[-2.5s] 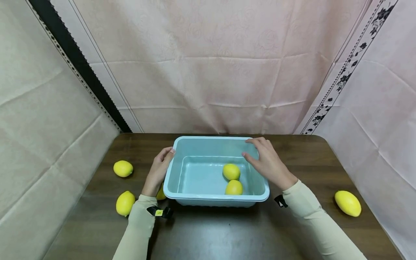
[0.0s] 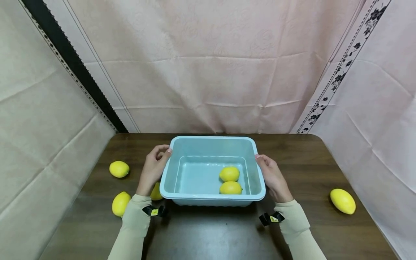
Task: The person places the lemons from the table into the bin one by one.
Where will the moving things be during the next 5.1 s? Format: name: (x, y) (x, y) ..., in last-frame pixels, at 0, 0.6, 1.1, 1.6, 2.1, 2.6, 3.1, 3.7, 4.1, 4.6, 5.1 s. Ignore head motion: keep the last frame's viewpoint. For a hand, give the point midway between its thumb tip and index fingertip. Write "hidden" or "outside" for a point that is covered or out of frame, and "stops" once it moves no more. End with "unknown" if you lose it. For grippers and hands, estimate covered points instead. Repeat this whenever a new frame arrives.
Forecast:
yellow lemon: (155, 192) (155, 192) (155, 192) (155, 192) (155, 193) (156, 194) (157, 195) (156, 189) (152, 183) (145, 171) (153, 168)
left hand: (169, 148) (162, 155) (157, 167) (162, 183) (161, 191) (161, 195) (160, 195) (157, 189) (153, 182) (148, 166) (156, 165)

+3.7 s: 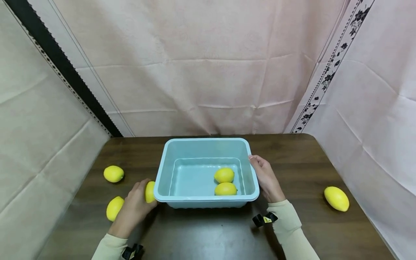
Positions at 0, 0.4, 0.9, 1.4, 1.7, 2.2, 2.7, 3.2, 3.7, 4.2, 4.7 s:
yellow lemon: (150, 192) (146, 186) (138, 174) (146, 170) (151, 170) (167, 170) (178, 172) (186, 173) (189, 178) (193, 177) (196, 182)
left hand: (152, 192) (147, 185) (141, 170) (150, 168) (155, 168) (170, 170) (182, 172) (191, 175) (193, 177) (197, 177) (199, 177)

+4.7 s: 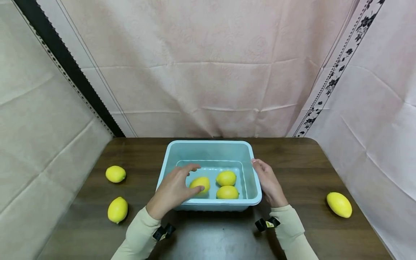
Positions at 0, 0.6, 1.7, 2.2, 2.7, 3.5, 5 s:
yellow lemon: (200, 186) (187, 177) stops
yellow lemon: (118, 210) (118, 210) (118, 210) (119, 210) (123, 207) (124, 205) (126, 192)
left hand: (201, 179) (190, 170) (132, 198) (125, 213) (126, 206) (127, 203) (130, 190)

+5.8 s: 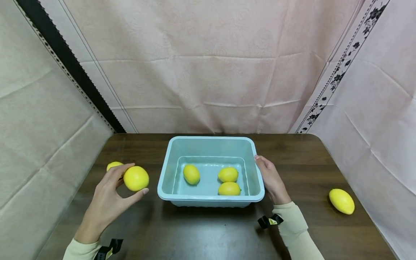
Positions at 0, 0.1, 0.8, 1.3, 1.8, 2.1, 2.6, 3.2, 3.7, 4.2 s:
yellow lemon: (136, 178) (137, 178) (152, 170) (163, 171) (171, 170) (175, 170) (180, 170) (182, 172) stops
left hand: (139, 179) (140, 177) (155, 170) (166, 171) (173, 171) (177, 171) (182, 172) (185, 173) stops

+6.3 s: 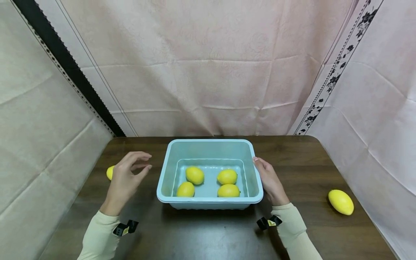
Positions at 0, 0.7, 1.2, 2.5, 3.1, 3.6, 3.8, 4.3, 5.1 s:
yellow lemon: (114, 173) (114, 173) hidden (122, 175) (123, 176) (126, 172) (129, 171) (137, 164) (141, 158)
left hand: (149, 164) (144, 164) (135, 165) (126, 172) (127, 174) (128, 172) (131, 170) (139, 162) (143, 156)

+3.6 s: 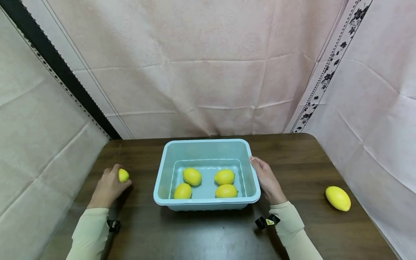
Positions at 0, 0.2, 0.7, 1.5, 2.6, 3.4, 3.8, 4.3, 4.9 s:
yellow lemon: (122, 176) (126, 174) (133, 167) (136, 161) (150, 154) (163, 152) (170, 152) (178, 153) (187, 153)
left hand: (124, 175) (127, 173) (135, 165) (139, 158) (153, 154) (166, 152) (171, 152) (180, 154) (188, 153)

